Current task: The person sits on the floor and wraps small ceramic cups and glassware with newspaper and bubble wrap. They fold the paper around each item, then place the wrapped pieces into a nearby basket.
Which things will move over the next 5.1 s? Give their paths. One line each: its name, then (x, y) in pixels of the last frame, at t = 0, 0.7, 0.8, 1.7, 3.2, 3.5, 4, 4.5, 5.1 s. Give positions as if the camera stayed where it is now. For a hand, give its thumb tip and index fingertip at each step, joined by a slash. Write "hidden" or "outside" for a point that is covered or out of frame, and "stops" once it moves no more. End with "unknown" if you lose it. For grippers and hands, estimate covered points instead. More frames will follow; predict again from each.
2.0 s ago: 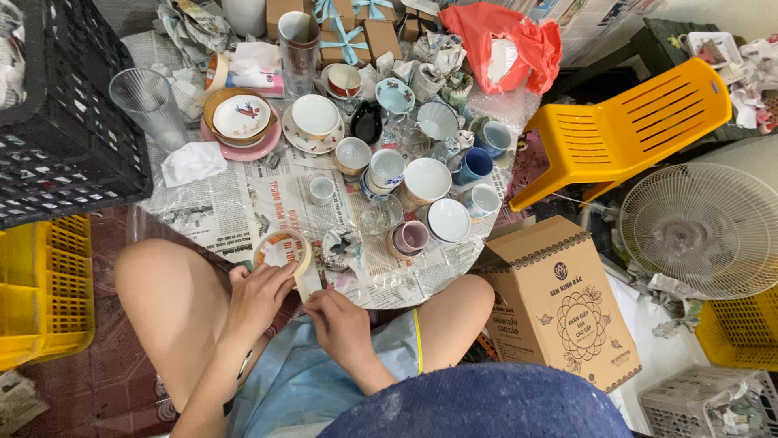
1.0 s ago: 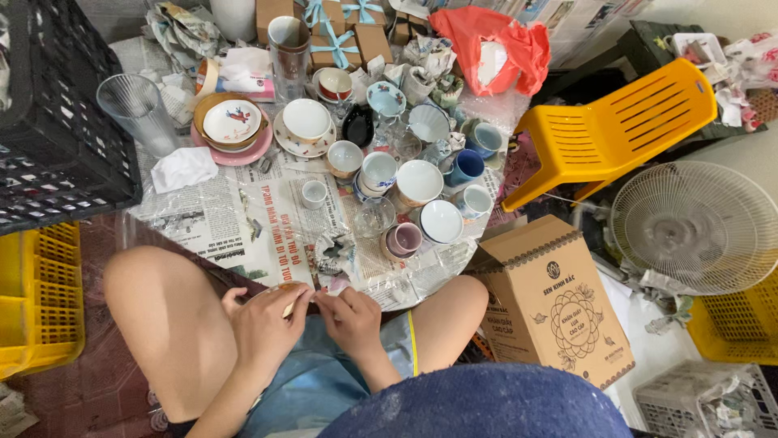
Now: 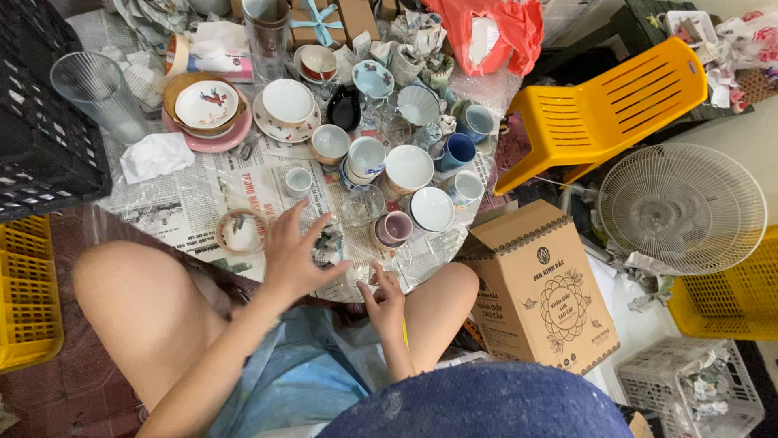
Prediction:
newspaper-wrapped cup: (326, 246) (294, 244) (291, 244) (301, 254) (306, 269) (312, 264) (319, 257) (319, 257) (322, 263)
left hand: (343, 265)/(326, 217) (300, 261)/(269, 235) (298, 261)/(270, 238) (314, 278)/(269, 245) (328, 294)/(307, 245) (325, 279)/(299, 238) (331, 276)/(315, 231) (332, 283)/(306, 235) (456, 383)/(462, 377)
right hand: (363, 286)/(374, 263) (347, 281)/(353, 279) (344, 280)/(348, 279) (326, 263)/(341, 258) (341, 267)/(314, 266) (339, 264)/(330, 246) (332, 265)/(340, 240) (392, 271)/(386, 254) (436, 405)/(447, 393)

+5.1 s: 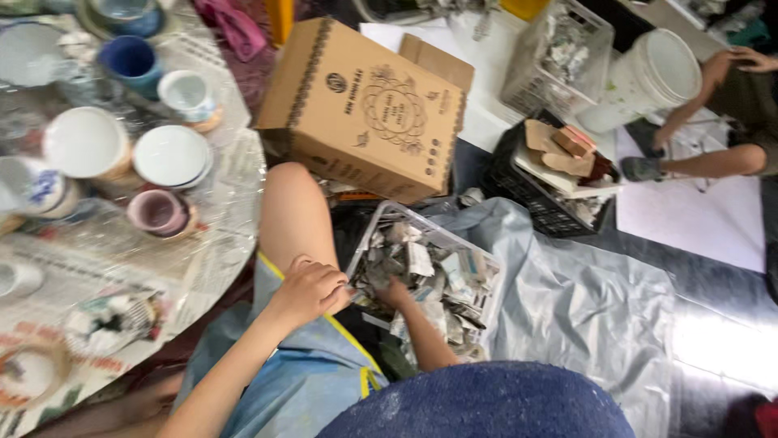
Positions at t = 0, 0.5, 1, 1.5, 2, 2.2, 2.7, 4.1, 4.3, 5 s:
newspaper-wrapped cup: (112, 324) (112, 324) (112, 324) hidden hidden hidden (68, 333) (62, 342) (69, 354) (75, 353)
piece of newspaper: hidden hidden (192, 268) (102, 353) (89, 351) (91, 349) (74, 340) (102, 340) (66, 347) (76, 341)
left hand: (341, 292)/(343, 283) (339, 274)/(340, 262) (195, 295)/(162, 258) outside (43, 381)/(17, 360) (79, 367)/(60, 354) (93, 350)/(82, 346) (98, 349)/(83, 339) (99, 363)/(30, 348) (137, 342)/(35, 340)
right hand: (371, 289)/(375, 271) (380, 237)/(383, 239) (192, 263)/(193, 255) (147, 276)/(136, 271) (102, 306)/(85, 290) (99, 321)/(70, 314) (103, 340)/(78, 329) (89, 356)/(73, 348) (121, 357)/(68, 355) (102, 367)/(76, 316)

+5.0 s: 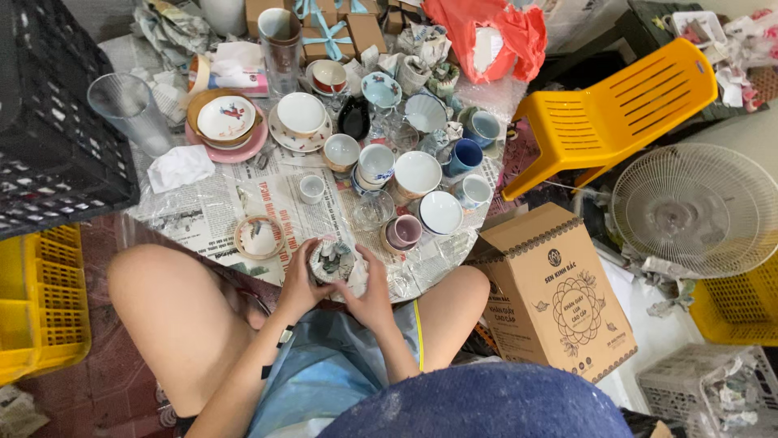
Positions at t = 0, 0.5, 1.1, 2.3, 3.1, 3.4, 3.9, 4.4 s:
newspaper-wrapped cup: (332, 263) (336, 263) (362, 246) (366, 72) (364, 59) stops
small white cup: (311, 187) (311, 187) (311, 187) (311, 187) (311, 187) (311, 187) (322, 233) (332, 263)
left hand: (339, 285)/(312, 238) (338, 288)/(318, 242) (345, 275)/(322, 223) (317, 214)/(298, 198) (300, 229)/(289, 202) (298, 228)/(285, 191) (325, 241)/(313, 234) (331, 279)/(324, 273)
right hand: (334, 282)/(358, 246) (327, 275)/(356, 239) (359, 263)/(383, 222) (370, 83)/(381, 48) (382, 255)/(383, 244) (325, 269)/(325, 258) (334, 267)/(340, 244) (330, 278)/(338, 248)

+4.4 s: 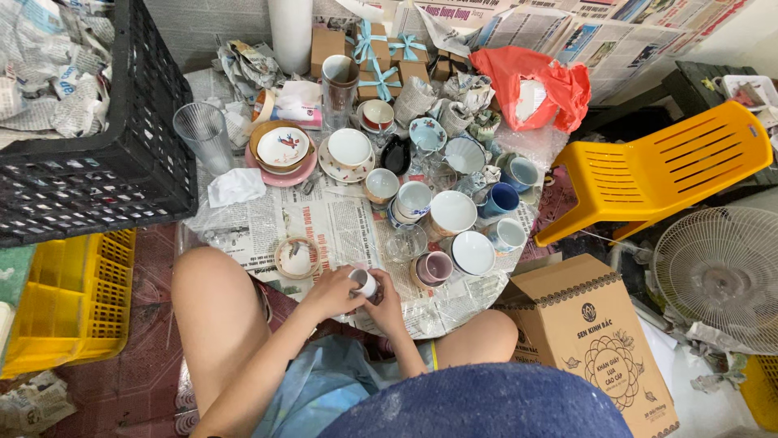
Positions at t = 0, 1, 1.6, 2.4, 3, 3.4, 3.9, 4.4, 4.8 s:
small white cup: (363, 283) (362, 280) (360, 278) (357, 299) (338, 294) (340, 290) (344, 295) (352, 285) (332, 241)
white tissue: (236, 187) (252, 185) (375, 292) (363, 304) (358, 298) (363, 300) (369, 298) (387, 300) (398, 286)
left hand: (361, 299)/(354, 293) (250, 194)/(244, 182) (360, 302)/(357, 281) (355, 313)/(359, 279) (336, 297)/(340, 283) (342, 298)/(333, 277) (351, 303)/(344, 280) (356, 296)/(361, 264) (338, 259)/(330, 217)
right hand: (360, 298)/(370, 270) (350, 293)/(372, 272) (388, 300)/(384, 285) (358, 313)/(362, 301) (346, 311)/(355, 284) (351, 303)/(355, 295) (359, 301)/(362, 291) (384, 304)/(386, 290) (394, 289)/(409, 264)

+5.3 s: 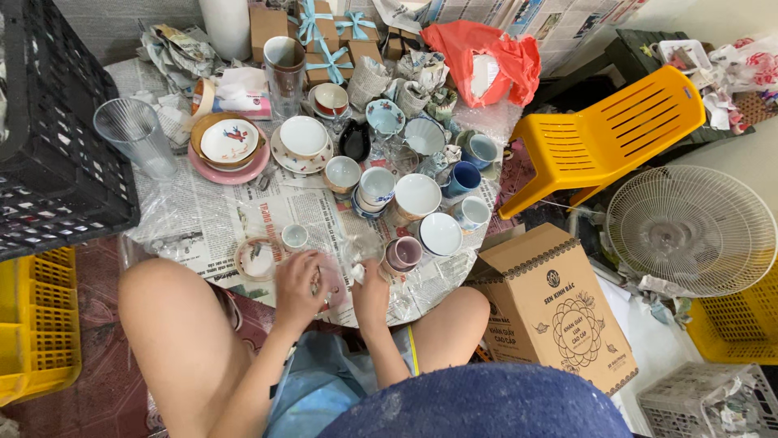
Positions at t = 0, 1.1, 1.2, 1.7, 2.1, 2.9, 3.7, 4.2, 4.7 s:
white tissue: (359, 273) (363, 282) (363, 289) (366, 294) (373, 287) (341, 307) (407, 270) (327, 313) (331, 312)
clear drinking glass: (361, 248) (337, 287) (337, 292) (337, 287) (337, 296) (335, 302) (326, 289) (317, 298) (320, 296)
left hand: (329, 279)/(320, 249) (351, 307)/(332, 258) (350, 310)/(334, 262) (316, 297)/(332, 266) (333, 314)/(339, 270) (322, 318)/(338, 279) (329, 316)/(316, 263) (304, 287)/(305, 266) (320, 297)/(316, 274)
right hand: (359, 276)/(363, 263) (346, 301)/(373, 270) (357, 296)/(369, 272) (381, 288)/(365, 278) (363, 288)/(362, 267) (349, 327)/(337, 311) (420, 275)/(411, 269) (316, 339)/(314, 315) (323, 325)/(316, 311)

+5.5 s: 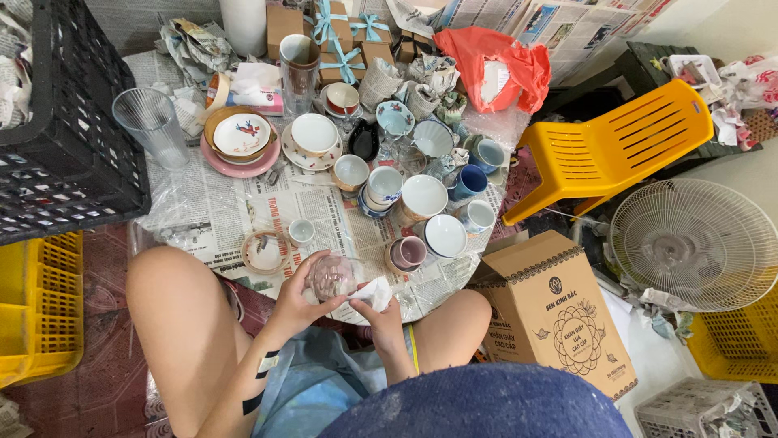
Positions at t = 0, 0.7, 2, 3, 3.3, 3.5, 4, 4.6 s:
white tissue: (373, 293) (380, 278) (352, 293) (363, 294) (372, 293) (355, 299) (370, 294) (354, 280)
left hand: (343, 299)/(329, 252) (344, 296)/(329, 252) (340, 286)/(321, 252) (330, 282)/(315, 243) (323, 275)/(314, 241) (327, 282)/(316, 245) (332, 291)/(323, 251) (331, 295)/(335, 259)
right hand: (354, 303)/(360, 288) (387, 283)/(384, 271) (365, 285)/(349, 276) (344, 290)/(346, 280) (402, 297)/(389, 266) (353, 307)/(370, 278) (368, 300)/(376, 268) (351, 293)/(361, 256)

